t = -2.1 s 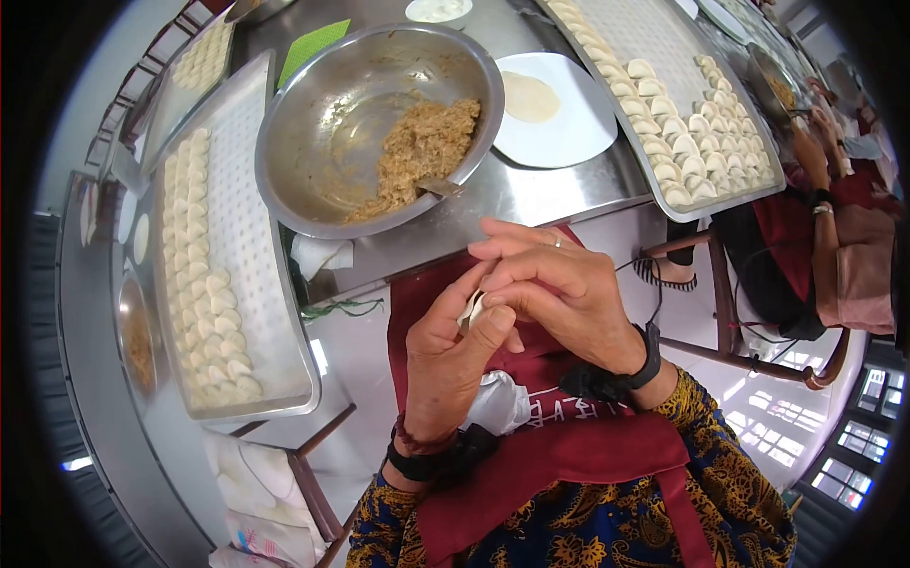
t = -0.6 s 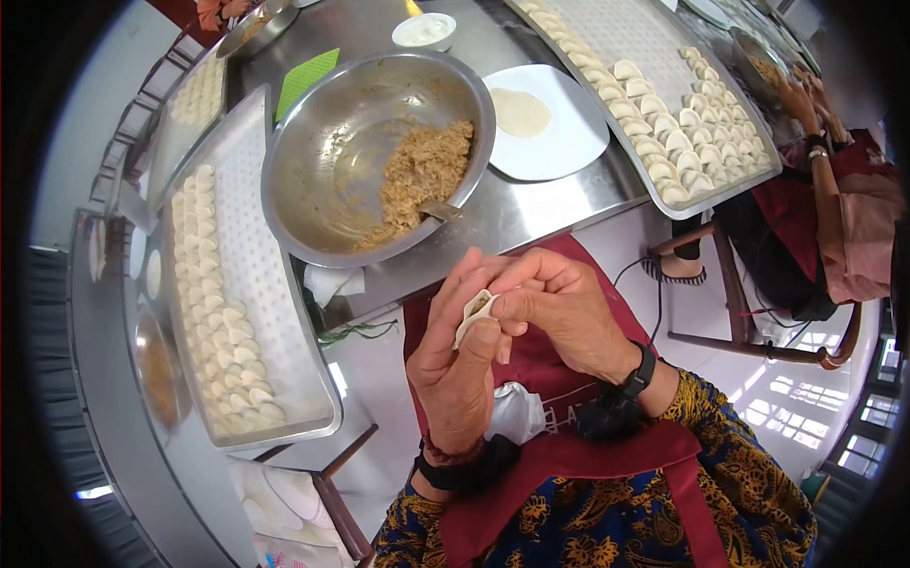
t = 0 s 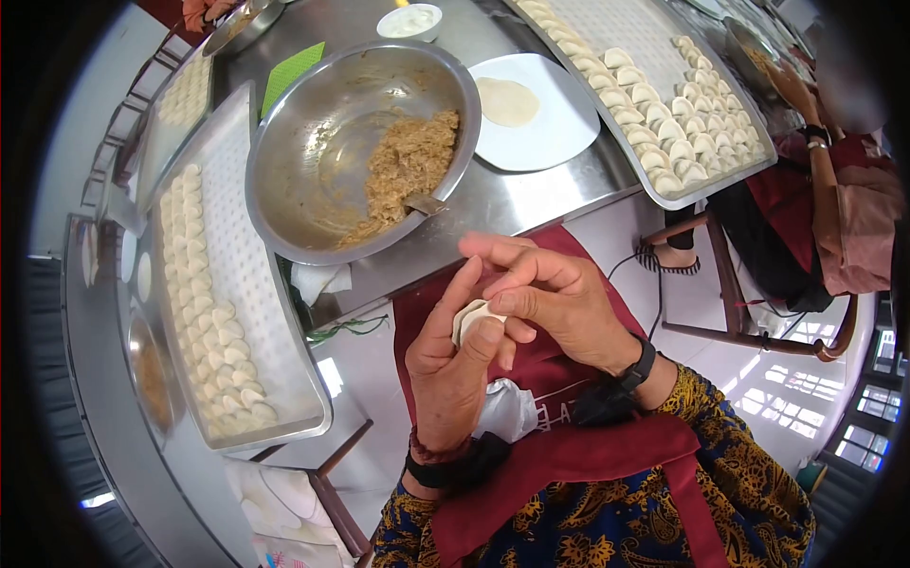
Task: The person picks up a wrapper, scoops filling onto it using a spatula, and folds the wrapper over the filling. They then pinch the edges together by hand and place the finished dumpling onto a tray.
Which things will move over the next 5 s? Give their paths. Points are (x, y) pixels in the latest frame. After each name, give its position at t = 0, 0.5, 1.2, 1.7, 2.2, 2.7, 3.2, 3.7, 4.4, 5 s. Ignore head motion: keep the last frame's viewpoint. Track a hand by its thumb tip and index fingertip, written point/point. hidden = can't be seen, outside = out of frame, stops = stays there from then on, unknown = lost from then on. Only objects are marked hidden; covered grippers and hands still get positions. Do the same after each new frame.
white crescent dumpling: (475, 321) (485, 317) (485, 325) (484, 337) (478, 321) (485, 314) (480, 311) (493, 314) (485, 305) (483, 312)
left hand: (492, 320)/(477, 263) (490, 322)/(492, 271) (428, 301)/(489, 276) (432, 295)/(496, 290) (439, 289)/(494, 278) (454, 290)/(499, 277) (437, 285)/(495, 270) (459, 292)/(498, 277) (439, 287)/(497, 270) (441, 288)/(494, 269)
right hand: (502, 298)/(490, 293) (509, 309)/(494, 297) (501, 318)/(493, 312) (497, 332)/(485, 325) (486, 319)/(481, 307) (486, 314)/(484, 306) (490, 309)/(484, 294) (490, 319)/(486, 295) (489, 309)/(480, 289) (488, 317)/(485, 308)

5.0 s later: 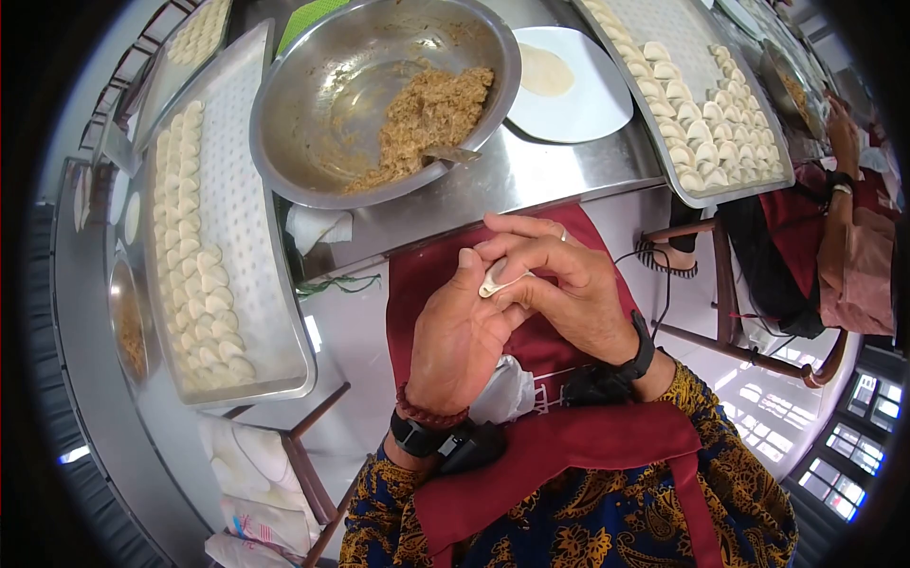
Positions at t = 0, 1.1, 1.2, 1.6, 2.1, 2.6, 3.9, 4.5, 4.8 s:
left hand: (457, 248)/(515, 235) (434, 245)/(509, 234) (433, 246)/(510, 236) (435, 247)/(515, 239) (432, 249)/(514, 237) (426, 251)/(514, 240) (470, 269)/(508, 243) (458, 267)/(507, 226) (450, 271)/(501, 226)
right hand: (503, 286)/(501, 276) (505, 289)/(494, 276) (497, 297)/(488, 283) (497, 297)/(489, 286) (498, 302)/(487, 292) (499, 298)/(490, 289) (510, 289)/(503, 263) (510, 304)/(506, 259) (516, 293)/(515, 256)

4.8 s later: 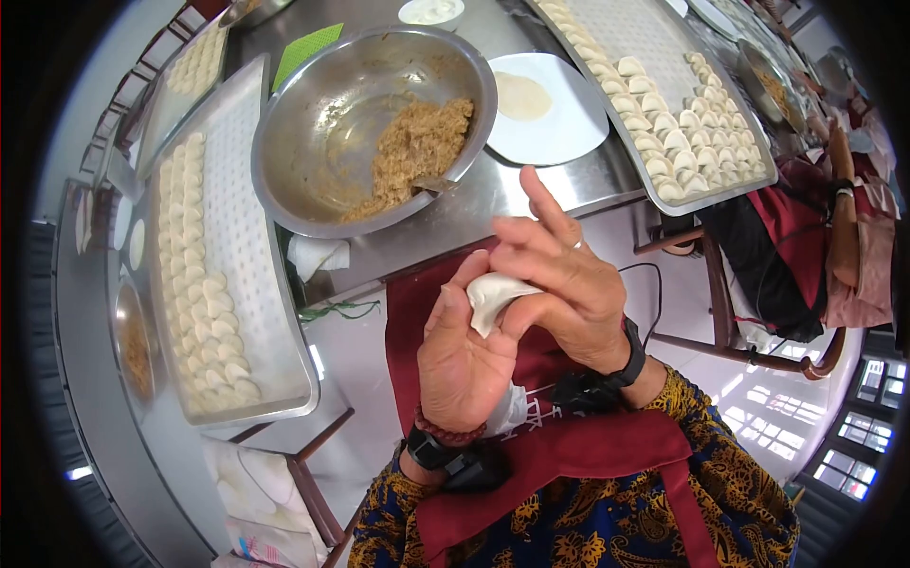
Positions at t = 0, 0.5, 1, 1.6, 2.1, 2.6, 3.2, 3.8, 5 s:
white crescent dumpling: (495, 300) (491, 292) (490, 297) hidden hidden (525, 284) (629, 160) (672, 104) (679, 104)
left hand: (437, 289)/(482, 247) (427, 285)/(475, 245) (418, 271)/(495, 250) (428, 272)/(506, 268) (442, 260)/(520, 260) (451, 228)/(530, 243) (458, 232)/(498, 236) (464, 226)/(496, 239) (449, 247)/(493, 244)
right hand: (497, 306)/(493, 272) (504, 291)/(501, 268) (494, 317)/(491, 307) (493, 348)/(491, 330) (522, 298)/(509, 298) (543, 270)/(528, 275) (684, 94)/(677, 91) (681, 96)/(673, 95) (559, 141)/(561, 111)

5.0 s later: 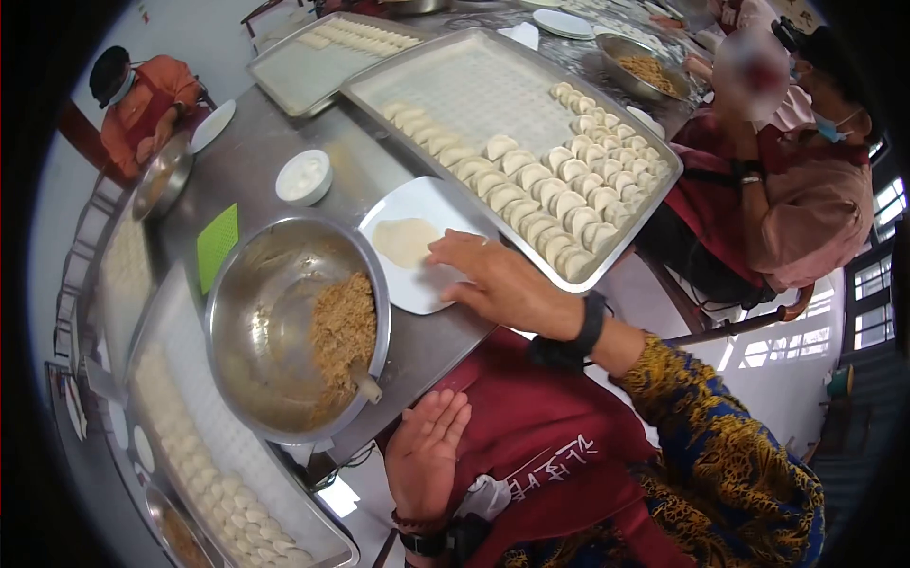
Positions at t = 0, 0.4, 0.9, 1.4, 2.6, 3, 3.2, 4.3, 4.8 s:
round dumpling wrapper: (405, 241) (405, 241) (398, 242) (413, 267) (384, 451) (375, 453) (370, 453) (356, 447) (353, 458)
metal spatula: (365, 385) (365, 385) (365, 385) (365, 385) (365, 385) (347, 381) (346, 368) (365, 367) (365, 398)
scoop of brown filling: hidden hidden hidden hidden hidden hidden hidden (326, 407) (321, 437)
right hand: (450, 291)/(440, 262) (411, 236)/(416, 219) (421, 225)/(421, 227) (432, 255)/(434, 252) (417, 374)/(412, 355) (363, 396)/(355, 377) (353, 373)/(351, 359) (370, 354)/(364, 355) (386, 370)/(371, 367)

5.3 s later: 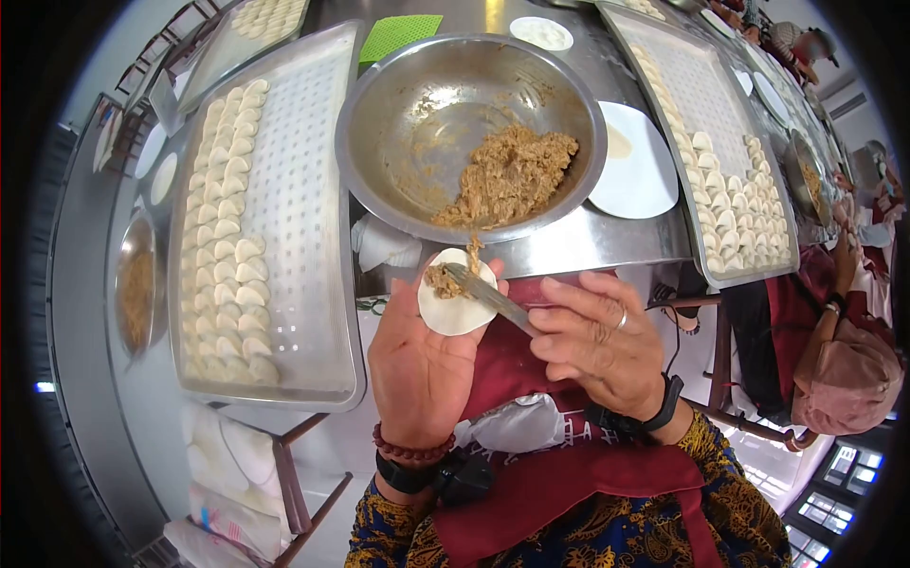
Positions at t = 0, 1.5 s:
metal spatula: (506, 308) (549, 287)
right hand: (540, 372)/(540, 346) (586, 336)/(579, 303)

